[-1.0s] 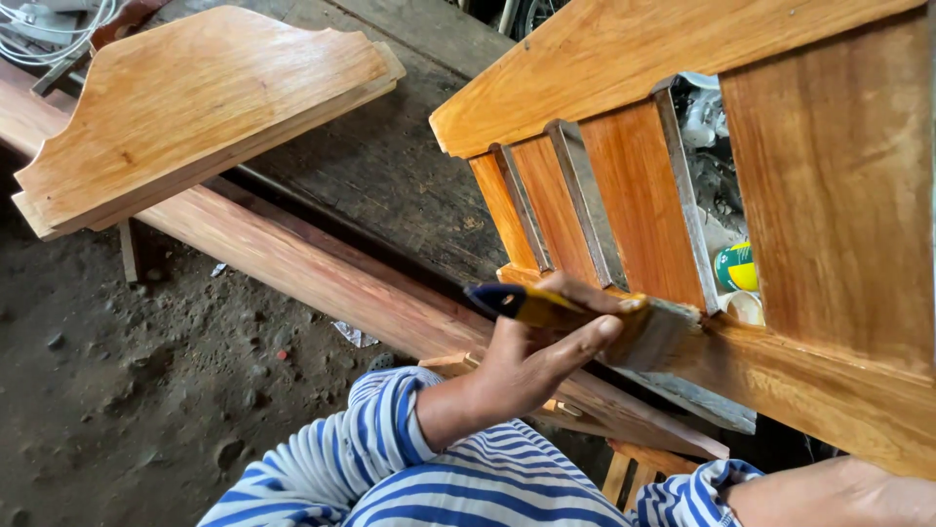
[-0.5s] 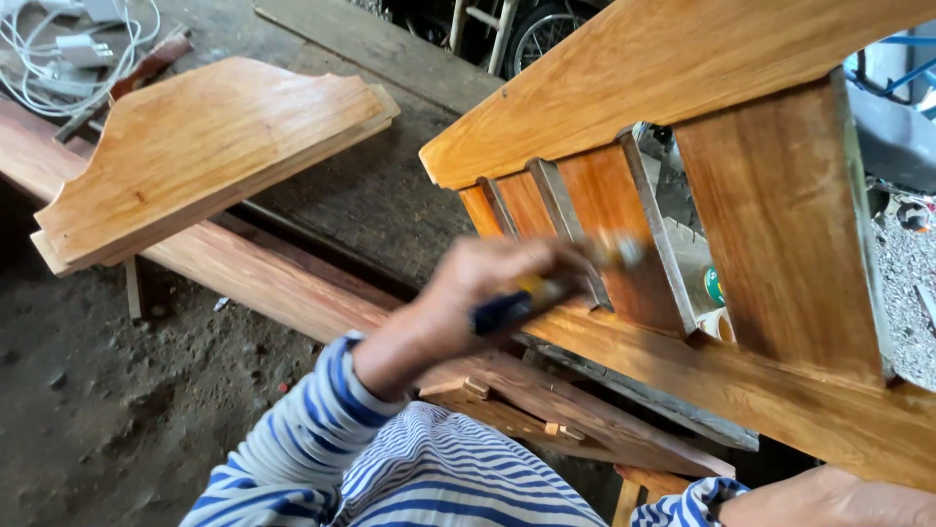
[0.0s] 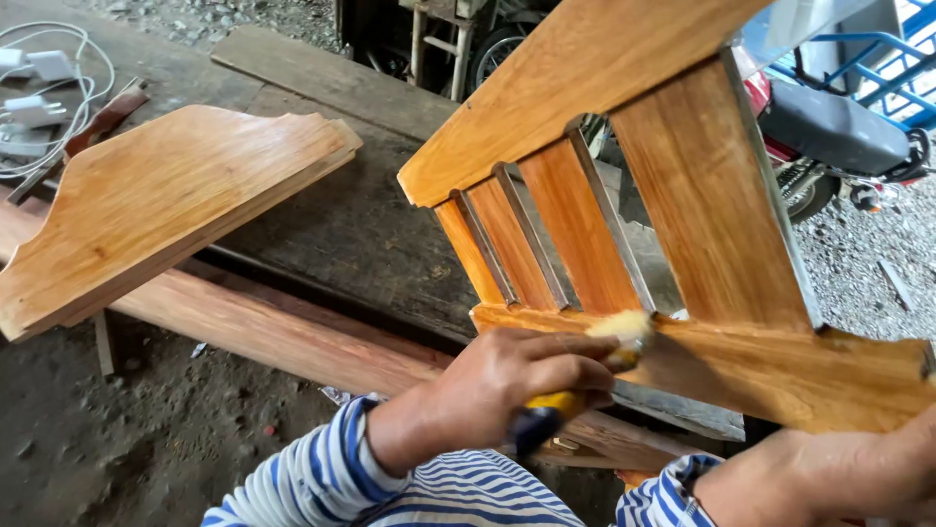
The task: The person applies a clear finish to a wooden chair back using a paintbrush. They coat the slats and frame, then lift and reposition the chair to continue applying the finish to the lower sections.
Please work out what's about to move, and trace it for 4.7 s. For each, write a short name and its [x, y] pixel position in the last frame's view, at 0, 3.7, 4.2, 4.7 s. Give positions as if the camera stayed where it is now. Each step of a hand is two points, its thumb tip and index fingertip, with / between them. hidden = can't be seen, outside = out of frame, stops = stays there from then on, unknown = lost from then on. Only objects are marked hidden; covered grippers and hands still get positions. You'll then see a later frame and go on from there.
yellow-handled paintbrush: [582, 378] [198, 291] [197, 306] [214, 289]
slatted wooden chair back: [622, 220] hidden hidden [477, 128]
left hand: [598, 404]/[608, 389] [169, 298]/[186, 286] [171, 313]/[187, 303] [214, 294]/[223, 274]

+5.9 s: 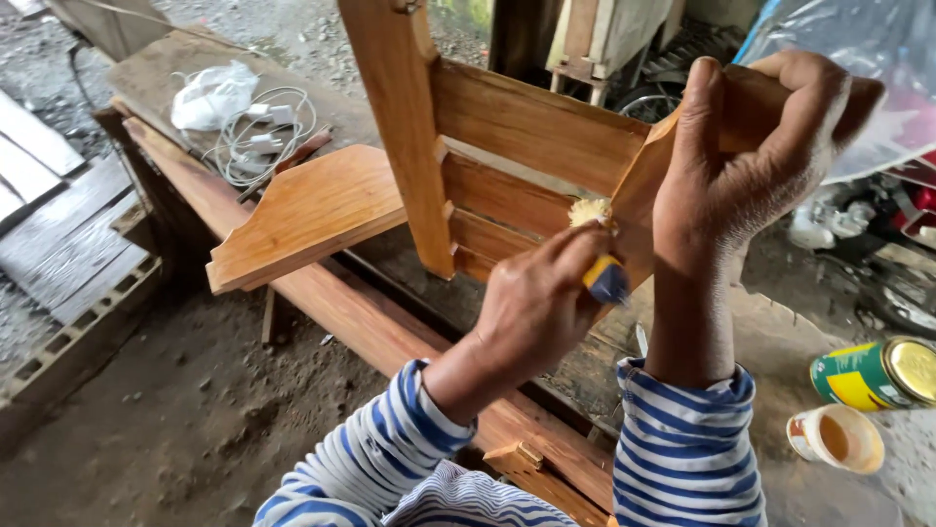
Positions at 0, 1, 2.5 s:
yellow-handled paintbrush: [598, 253] [590, 272] [462, 210]
slatted wooden chair back: [534, 173] [537, 201] [546, 198]
left hand: [622, 284]/[613, 246] [581, 298]/[616, 263] [488, 205]/[482, 191]
right hand: [711, 59]/[756, 83] [717, 65]/[767, 94] [806, 118]/[769, 93]

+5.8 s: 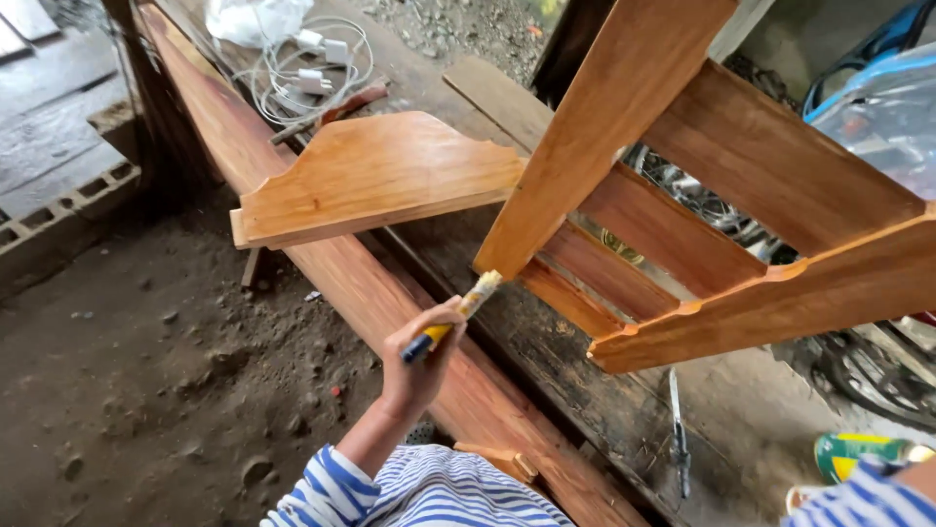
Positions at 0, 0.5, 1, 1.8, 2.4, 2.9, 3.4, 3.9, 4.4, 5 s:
yellow-handled paintbrush: [453, 315] [436, 303] [403, 354] [411, 381] [400, 321] [392, 322] [422, 295] [406, 299] [502, 353] [535, 451]
slatted wooden chair back: hidden hidden [637, 364] [599, 399] [584, 378] [584, 370] [595, 349] stops
left hand: [466, 324]/[466, 319] [449, 307]/[446, 301] [387, 345]/[392, 341] [388, 384]/[395, 384] [379, 324]/[389, 325] [376, 324]/[381, 327] [403, 291]/[408, 294] [384, 298]/[390, 302] [503, 364]/[509, 343] [534, 466]/[556, 461]

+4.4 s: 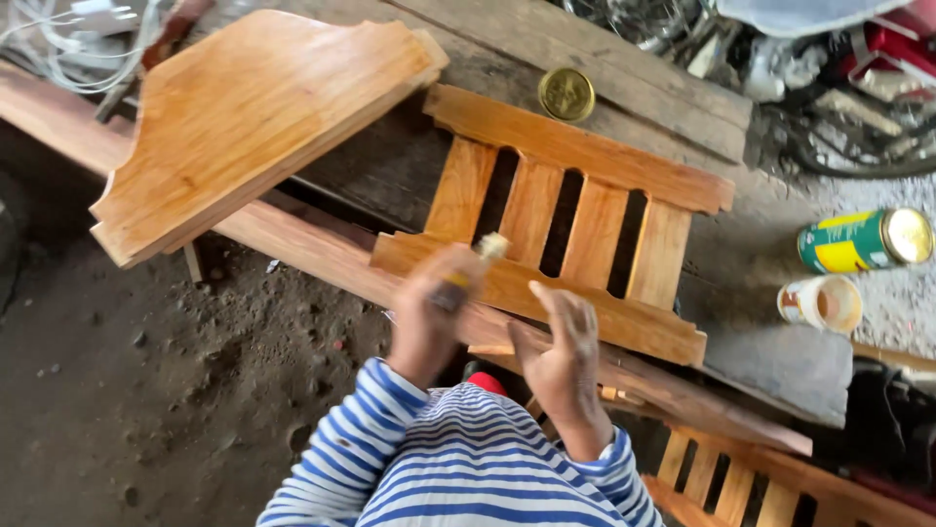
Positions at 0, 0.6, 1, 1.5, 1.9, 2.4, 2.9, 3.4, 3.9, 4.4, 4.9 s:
yellow-handled paintbrush: [465, 275] [531, 358] [549, 355] [538, 215] [545, 156] [536, 214] [520, 244] [568, 177] [592, 249] [638, 288] [662, 326]
left hand: [471, 286]/[469, 262] [533, 375]/[553, 363] [536, 387]/[555, 352] [370, 326]/[370, 297] [284, 371]/[289, 366] [289, 380]/[292, 373] [309, 403]/[309, 397] [314, 404]/[314, 397] [338, 369]/[336, 359] [493, 253]/[490, 254] [495, 252]/[481, 266]
right hand: [521, 323]/[539, 283] [533, 351]/[526, 338] [545, 360]/[550, 340] [530, 217]/[539, 207] [536, 160]/[540, 153] [521, 219]/[525, 205] [512, 254]/[512, 235] [553, 182]/[554, 177] [568, 259]/[578, 248] [616, 279]/[630, 273] [647, 315]/[658, 311]

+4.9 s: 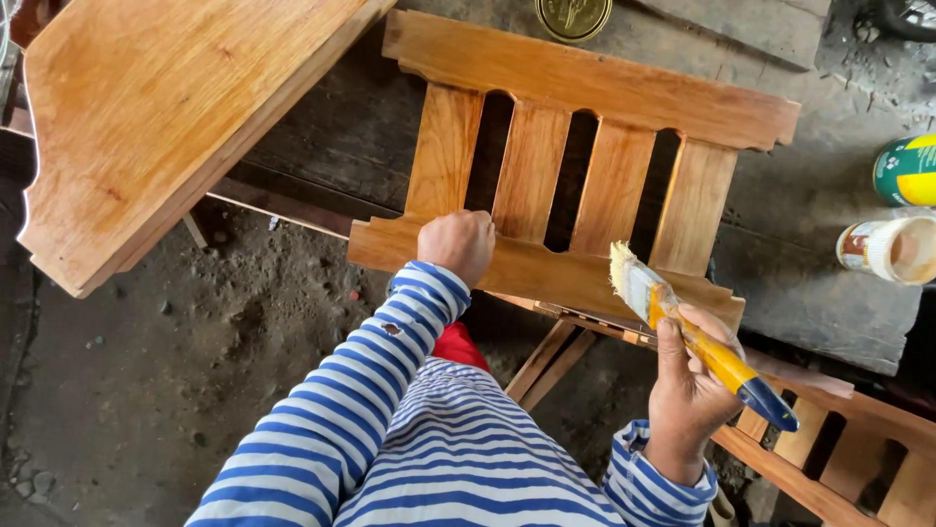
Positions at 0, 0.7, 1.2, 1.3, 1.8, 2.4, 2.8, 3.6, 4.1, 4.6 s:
yellow-handled paintbrush: [690, 332] [675, 333] [673, 315] [667, 299] [611, 226] [521, 182] [583, 108] [590, 159] [658, 191] [633, 211]
left hand: [494, 222]/[479, 239] [491, 216]/[484, 229] [441, 202]/[430, 210] [400, 201]/[398, 219] [367, 255]/[339, 200] [360, 284]/[333, 247] [335, 291]/[313, 259] [348, 289]/[331, 257] [355, 284]/[346, 255] [363, 284]/[354, 259]
right hand: [672, 319]/[687, 311] [651, 321]/[664, 312] [651, 305]/[659, 297] [645, 289]/[652, 281] [582, 224]/[594, 212] [496, 198]/[510, 182] [548, 124]/[563, 114] [570, 160]/[586, 154] [641, 186]/[651, 182] [616, 216]/[625, 205]

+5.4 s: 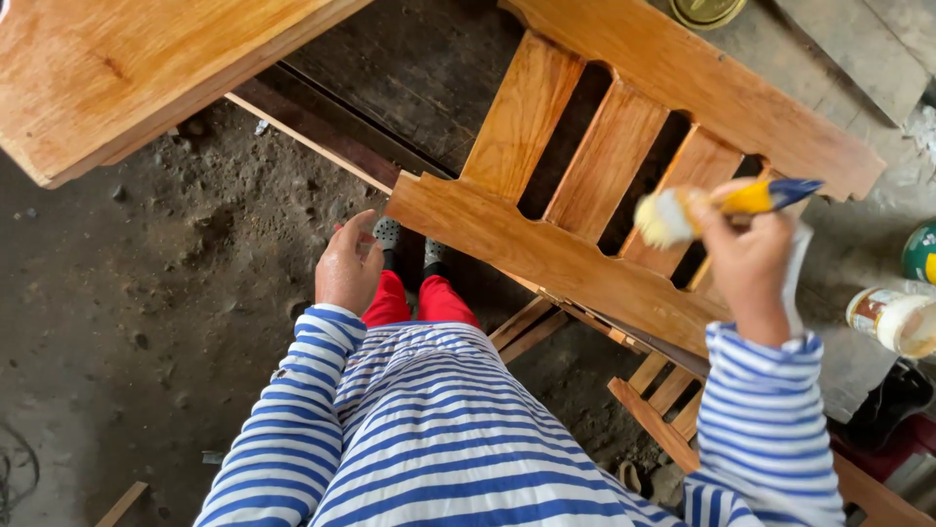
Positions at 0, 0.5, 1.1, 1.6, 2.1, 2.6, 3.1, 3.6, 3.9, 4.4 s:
yellow-handled paintbrush: [724, 206] [690, 240] [841, 273] [819, 407] [793, 446] [784, 443] [776, 439] [777, 433] [773, 426] [774, 423]
left hand: [374, 246]/[370, 215] [371, 250]/[367, 220] [395, 226]/[384, 237] [587, 257]/[607, 214] [611, 241]/[618, 207] [608, 244]/[619, 221] [605, 241]/[621, 214] [608, 244]/[619, 217] [620, 220]/[617, 208] [612, 230]/[614, 223]
right hand: [693, 199]/[708, 200] [673, 238]/[683, 231] [838, 258]/[846, 265] [821, 398]/[820, 409] [800, 437]/[793, 447] [792, 431]/[786, 443] [780, 426]/[771, 433] [783, 420]/[774, 429] stops

